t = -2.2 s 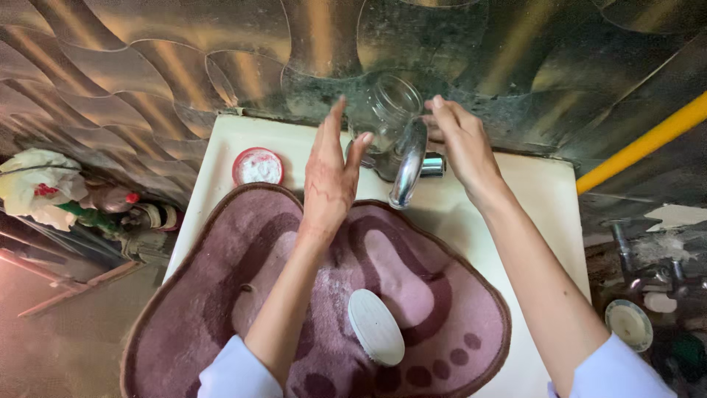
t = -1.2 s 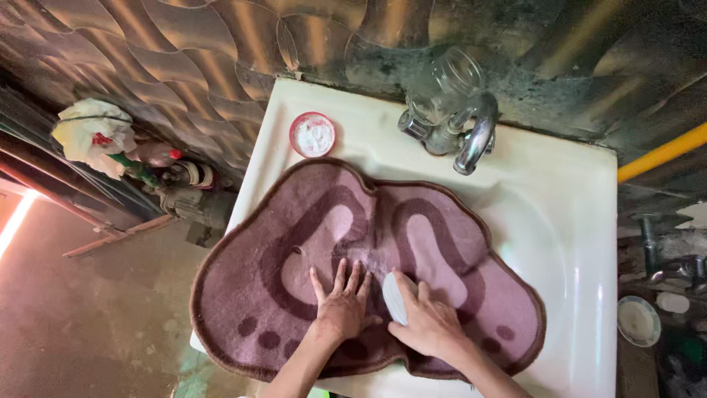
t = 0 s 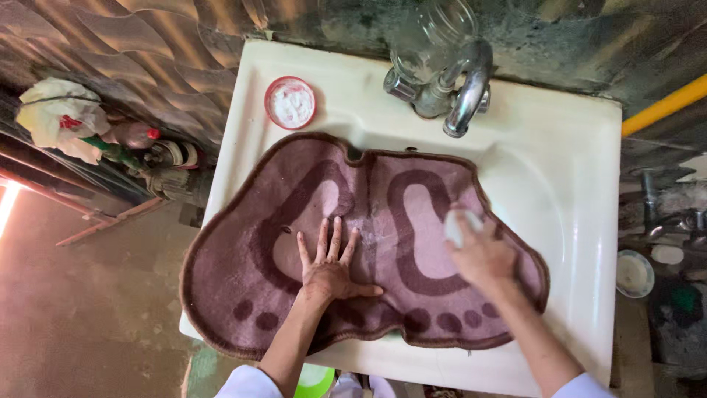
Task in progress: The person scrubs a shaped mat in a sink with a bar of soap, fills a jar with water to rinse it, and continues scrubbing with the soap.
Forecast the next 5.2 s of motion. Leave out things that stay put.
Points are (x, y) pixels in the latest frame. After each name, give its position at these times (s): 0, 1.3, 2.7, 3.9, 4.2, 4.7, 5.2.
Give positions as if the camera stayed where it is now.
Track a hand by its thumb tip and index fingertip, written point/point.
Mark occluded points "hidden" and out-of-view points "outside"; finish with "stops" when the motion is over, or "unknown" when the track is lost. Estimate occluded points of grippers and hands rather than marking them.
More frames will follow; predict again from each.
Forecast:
purple footprint-pattern mat: (362, 249) (361, 246) (373, 250) (367, 247) (374, 243) (379, 242) (379, 240)
white oval soap bar: (466, 232) (409, 277) (417, 231) (412, 254) (414, 251) (414, 248) (440, 244)
left hand: (382, 298)/(353, 230) (385, 291)/(356, 228) (376, 298)/(335, 227) (381, 281)/(362, 223) (385, 278)/(364, 221) (378, 317)/(346, 235) (376, 315)/(347, 233)
right hand: (437, 245)/(450, 213) (397, 290)/(400, 258) (396, 238)/(402, 216) (394, 260)/(406, 228) (396, 258)/(410, 227) (397, 258)/(401, 233) (413, 253)/(423, 225)

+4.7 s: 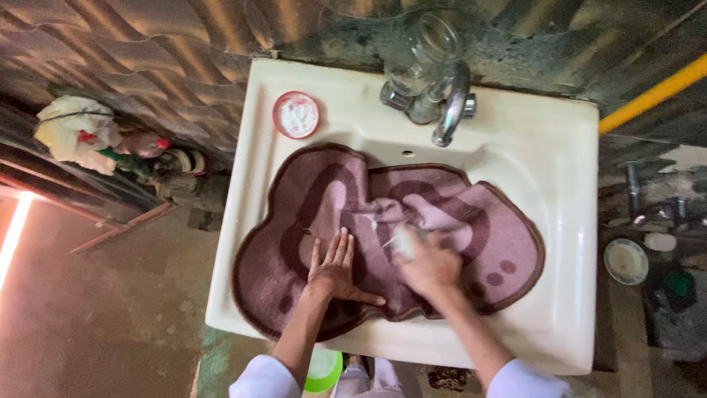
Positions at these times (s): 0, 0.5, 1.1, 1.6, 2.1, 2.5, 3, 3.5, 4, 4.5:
white oval soap bar: (410, 245) (434, 240) (400, 265) (399, 244) (456, 231) (425, 261) (427, 258) (454, 239) (460, 245) (460, 245)
left hand: (379, 311)/(347, 236) (378, 309)/(347, 234) (382, 305)/(356, 233) (395, 294)/(368, 233) (398, 300)/(373, 233) (396, 301)/(373, 234) (397, 300)/(374, 233) (401, 290)/(384, 239) (409, 178)/(406, 144) (421, 87)/(397, 13)
right hand: (394, 255)/(398, 232) (409, 250)/(418, 224) (386, 273)/(393, 242) (385, 255)/(394, 222) (437, 244)/(447, 212) (412, 276)/(421, 242) (412, 272)/(422, 242) (432, 253)/(450, 217) (453, 143)/(485, 94) (471, 41)/(453, 29)

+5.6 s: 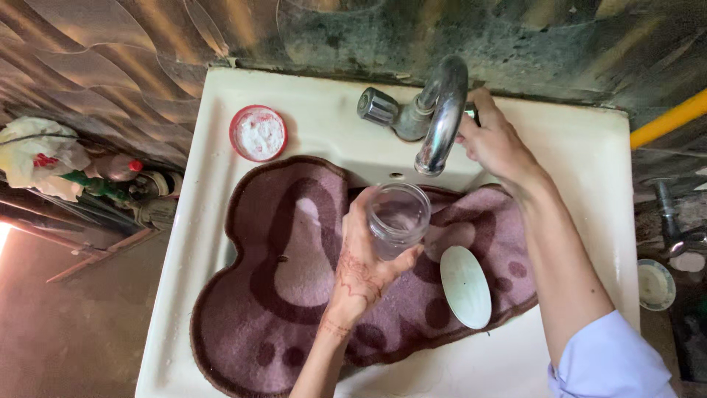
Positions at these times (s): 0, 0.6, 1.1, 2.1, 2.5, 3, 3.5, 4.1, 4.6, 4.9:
clear jar: (397, 221) (411, 221) (409, 221) (398, 227) (398, 226) (404, 224) (405, 220) (390, 233) (451, 258) (455, 260)
left hand: (419, 253)/(374, 187) (432, 257)/(395, 188) (436, 255)/(395, 189) (425, 263)/(385, 199) (425, 263)/(383, 200) (424, 259)/(386, 197) (425, 256)/(387, 190) (417, 272)/(370, 208) (366, 304)/(338, 258) (429, 327)/(417, 279)
right hand: (454, 114)/(453, 108) (456, 143)/(445, 108) (462, 130)/(448, 97) (444, 150)/(458, 97) (455, 141)/(446, 117) (450, 127)/(451, 120) (453, 120)/(453, 111) (441, 218)/(422, 163) (448, 295)/(459, 234) (466, 292)/(462, 237)

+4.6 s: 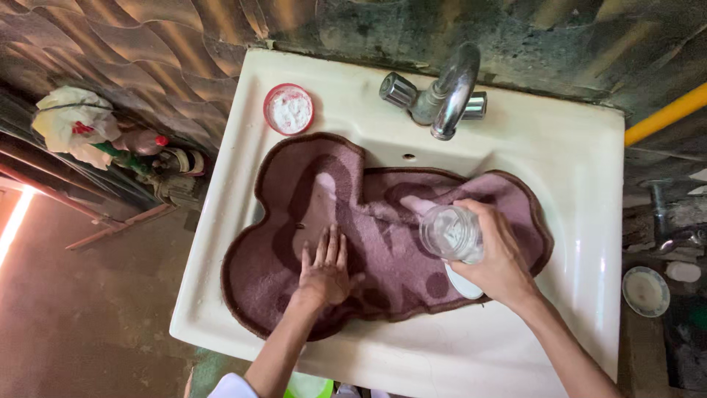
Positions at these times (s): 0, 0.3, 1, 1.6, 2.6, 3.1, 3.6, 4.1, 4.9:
clear jar: (454, 233) (458, 235) (423, 240) (462, 212) (566, 180) (563, 188) (463, 173) (412, 194) (505, 134)
left hand: (372, 273)/(348, 231) (430, 296)/(421, 254) (392, 260)/(376, 221) (402, 247)/(417, 245) (492, 192)/(509, 184) (503, 205)/(525, 204) (413, 188)/(413, 190) (376, 233)/(380, 226) (470, 171)/(472, 123)
right hand: (449, 260)/(462, 203) (466, 258)/(465, 204) (444, 255)/(428, 211) (464, 233)/(469, 179) (573, 209)/(589, 154) (577, 203)/(580, 167) (490, 188)/(453, 153) (444, 196)/(389, 180) (479, 164)/(547, 96)

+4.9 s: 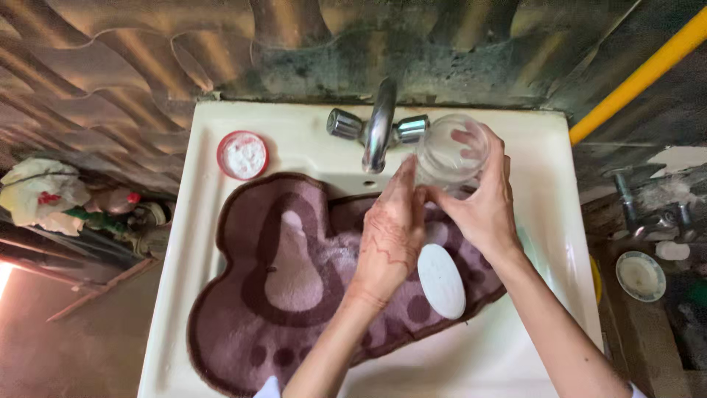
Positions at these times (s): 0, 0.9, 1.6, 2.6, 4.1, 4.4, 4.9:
white oval soap bar: (441, 281) (441, 281) (424, 273) (410, 278) (389, 274) (372, 292) (412, 265)
clear jar: (452, 156) (415, 83) (419, 91) stops
left hand: (416, 199)/(409, 155) (425, 190)/(401, 132) (359, 328)/(325, 270) (355, 315)/(339, 268) stops
right hand: (426, 190)/(472, 123) (396, 120)/(442, 45) (413, 302)/(419, 247) (401, 295)/(397, 264) (380, 290)/(381, 265) (363, 308)/(363, 279) (397, 274)/(404, 246)

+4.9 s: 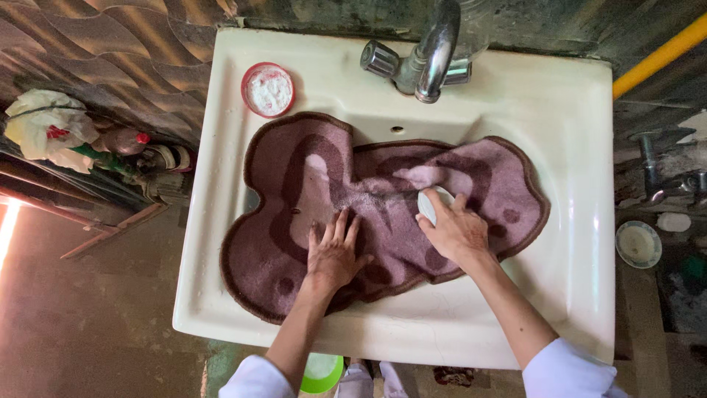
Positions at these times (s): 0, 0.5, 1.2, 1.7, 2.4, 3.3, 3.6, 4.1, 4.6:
purple footprint-pattern mat: (376, 218) (380, 232) (379, 237) (386, 235) (384, 244) (383, 231) (384, 231) (389, 230) (393, 232)
white oval soap bar: (436, 209) (450, 241) (424, 238) (444, 244) (444, 244) (424, 236) (404, 211) (442, 175) (450, 185)
left hand: (372, 257)/(355, 214) (380, 251)/(368, 220) (385, 231)/(377, 207) (377, 182)/(376, 160) (380, 178)/(378, 157) (380, 249)/(361, 191) (384, 260)/(350, 201) (385, 270)/(350, 203) (364, 247)/(353, 202)
right hand: (419, 218)/(427, 192) (432, 239)/(433, 212) (417, 254)/(424, 209) (431, 168)/(436, 134) (443, 165)/(445, 151) (409, 261)/(410, 207) (393, 234)/(402, 185) (424, 179)/(437, 155) (431, 201)/(439, 172)

